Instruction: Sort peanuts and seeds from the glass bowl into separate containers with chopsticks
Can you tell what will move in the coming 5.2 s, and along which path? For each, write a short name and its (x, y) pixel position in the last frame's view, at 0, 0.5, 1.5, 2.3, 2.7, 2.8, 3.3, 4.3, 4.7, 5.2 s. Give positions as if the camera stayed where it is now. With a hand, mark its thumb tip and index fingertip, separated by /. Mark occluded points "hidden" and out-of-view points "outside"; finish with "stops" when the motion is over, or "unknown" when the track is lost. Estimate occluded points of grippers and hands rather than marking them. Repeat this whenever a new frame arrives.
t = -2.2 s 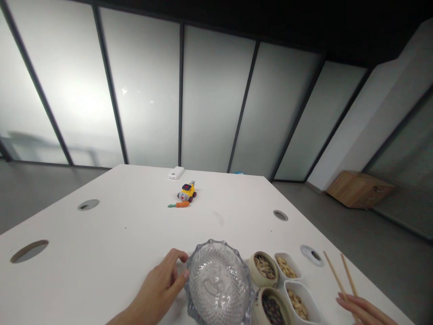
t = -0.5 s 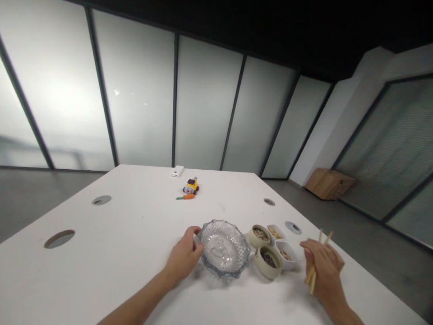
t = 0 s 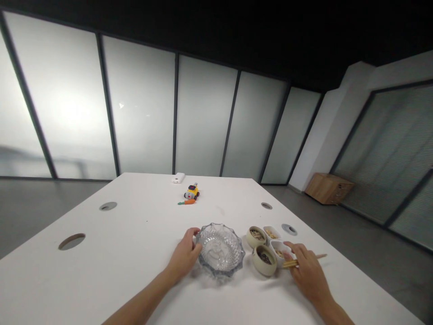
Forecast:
wooden chopsticks: (303, 260) (301, 260) (303, 260) (300, 256) (275, 233) (258, 224) (226, 225) (315, 276) (289, 231) (280, 225)
white plastic container: (281, 251) (280, 250) (281, 250) (284, 250) (254, 231) (239, 228) (213, 235) (289, 263) (286, 265) (286, 265)
right hand: (283, 254)/(281, 246) (281, 256)/(278, 242) (283, 257)/(282, 241) (280, 254)/(288, 239) (255, 240)/(254, 223) (243, 238)/(238, 224) (218, 236)/(217, 241) (292, 265)/(294, 251) (279, 240)/(273, 223) (275, 236)/(268, 226)

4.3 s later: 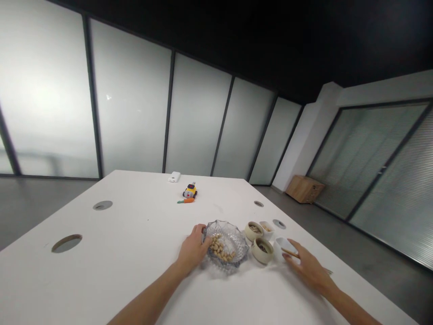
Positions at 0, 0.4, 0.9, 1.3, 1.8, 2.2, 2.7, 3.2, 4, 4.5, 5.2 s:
wooden chopsticks: (304, 260) (283, 224) (274, 219) (259, 207) (229, 217) (238, 213) (288, 216) (277, 215) (269, 216) (259, 212) (245, 213)
white plastic container: (267, 228) (267, 228) (269, 224) (248, 216) (222, 225) (228, 219) (271, 221) (267, 223) stops
small beige ceramic cup: (254, 232) (254, 232) (254, 232) (254, 232) (254, 232) (254, 232) (254, 232) (254, 232) (255, 225) (245, 219) (234, 223)
right hand: (285, 252)/(286, 241) (274, 232)/(269, 217) (270, 229)/(264, 220) (249, 226)/(243, 214) (222, 231)/(222, 235) (233, 228)/(225, 218) (263, 216)/(266, 212) (267, 234)/(253, 212) (261, 233)/(249, 220) (249, 229)/(240, 213) (238, 226)/(228, 218)

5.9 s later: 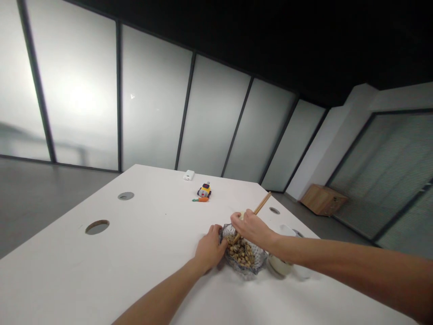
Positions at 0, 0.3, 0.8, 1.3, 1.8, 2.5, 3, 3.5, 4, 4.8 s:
wooden chopsticks: (252, 216) (251, 215) (259, 220) (268, 220) (264, 225) (262, 234) (278, 241) (328, 297) (309, 279) (278, 239)
small beige ceramic cup: (244, 224) (242, 223) (245, 222) (248, 218) (245, 224) (239, 224) (238, 226) (241, 231) (234, 218) (232, 212)
wide beige ceramic cup: (279, 266) (279, 266) (279, 266) (279, 266) (279, 266) (279, 266) (279, 266) (279, 266) (277, 260) (261, 236)
left hand: (223, 239)/(222, 232) (224, 239)/(222, 233) (224, 239)/(223, 233) (223, 239)/(223, 233) (224, 239)/(223, 232) (234, 234)/(231, 219) (234, 239)/(237, 218) (231, 239)/(244, 223) (234, 216)/(226, 211) (229, 216)/(226, 209)
right hand: (242, 222)/(237, 222) (241, 221)/(235, 221) (246, 224)/(239, 223) (255, 218)/(242, 212) (250, 227)/(237, 223) (251, 236)/(239, 217) (263, 233)/(252, 220) (300, 273)/(297, 260) (278, 266)/(276, 246) (271, 240)/(252, 234)

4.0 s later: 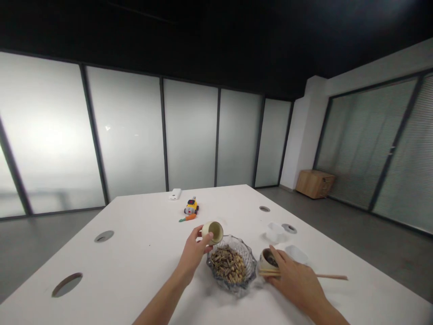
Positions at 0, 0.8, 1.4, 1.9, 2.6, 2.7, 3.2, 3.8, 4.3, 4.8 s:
wooden chopsticks: (302, 275) (262, 242) (249, 233) (309, 287) (314, 269) (290, 256) (260, 254) (266, 251) (279, 240) (280, 244)
small beige ceramic cup: (213, 233) (209, 228) (206, 226) (199, 235) (189, 236) stops
wide beige ceramic cup: (269, 264) (246, 244) (232, 237) (274, 270) (275, 278) stops
left hand: (213, 231)/(209, 226) (207, 233)/(206, 224) (203, 227)/(202, 226) (195, 231)/(196, 233) (185, 234)/(186, 232) (185, 234)/(187, 233) (185, 235)/(188, 234) stops
right hand: (272, 270)/(266, 249) (256, 245)/(237, 244) (238, 238)/(226, 241) (284, 286)/(269, 256) (291, 250)/(287, 265) (282, 244)/(269, 252) (251, 241)/(253, 260) (257, 237)/(258, 252) (265, 232)/(268, 239) (269, 238)/(273, 246)

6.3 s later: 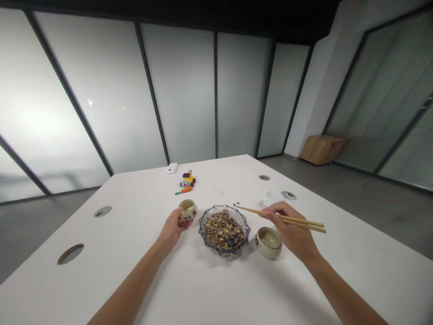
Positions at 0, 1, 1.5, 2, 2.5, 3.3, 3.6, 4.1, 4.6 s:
wooden chopsticks: (280, 218) (255, 200) (257, 201) (256, 199) (253, 202) (255, 201) (255, 197) (254, 200) (251, 198)
right hand: (265, 210)/(266, 215) (243, 197)/(250, 204) (247, 197)/(250, 204) (244, 198)/(245, 204) (242, 200)/(244, 207) (245, 198)/(246, 204) (246, 196)/(247, 201) (245, 197)/(247, 203) (242, 197)/(246, 204)

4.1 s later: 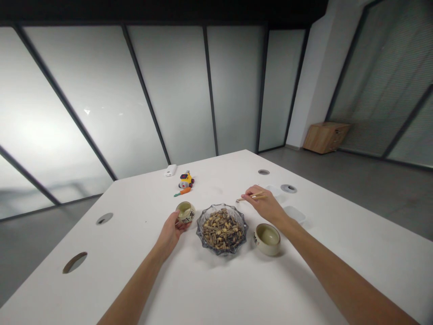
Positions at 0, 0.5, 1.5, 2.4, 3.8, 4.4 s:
wooden chopsticks: (252, 197) (248, 195) (246, 195) (245, 198) (245, 202) (239, 212)
small beige ceramic cup: (185, 213) (185, 214) (182, 225) stops
left hand: (179, 211)/(184, 210) (180, 211)/(184, 210) (176, 216)/(177, 221) (208, 278)/(217, 273) (213, 279)/(218, 273) (205, 270)/(208, 265)
right hand: (243, 195)/(245, 200) (239, 195)/(243, 201) (236, 197)/(240, 202) (235, 200)/(241, 204) (230, 206)/(236, 210) (224, 214)/(229, 221)

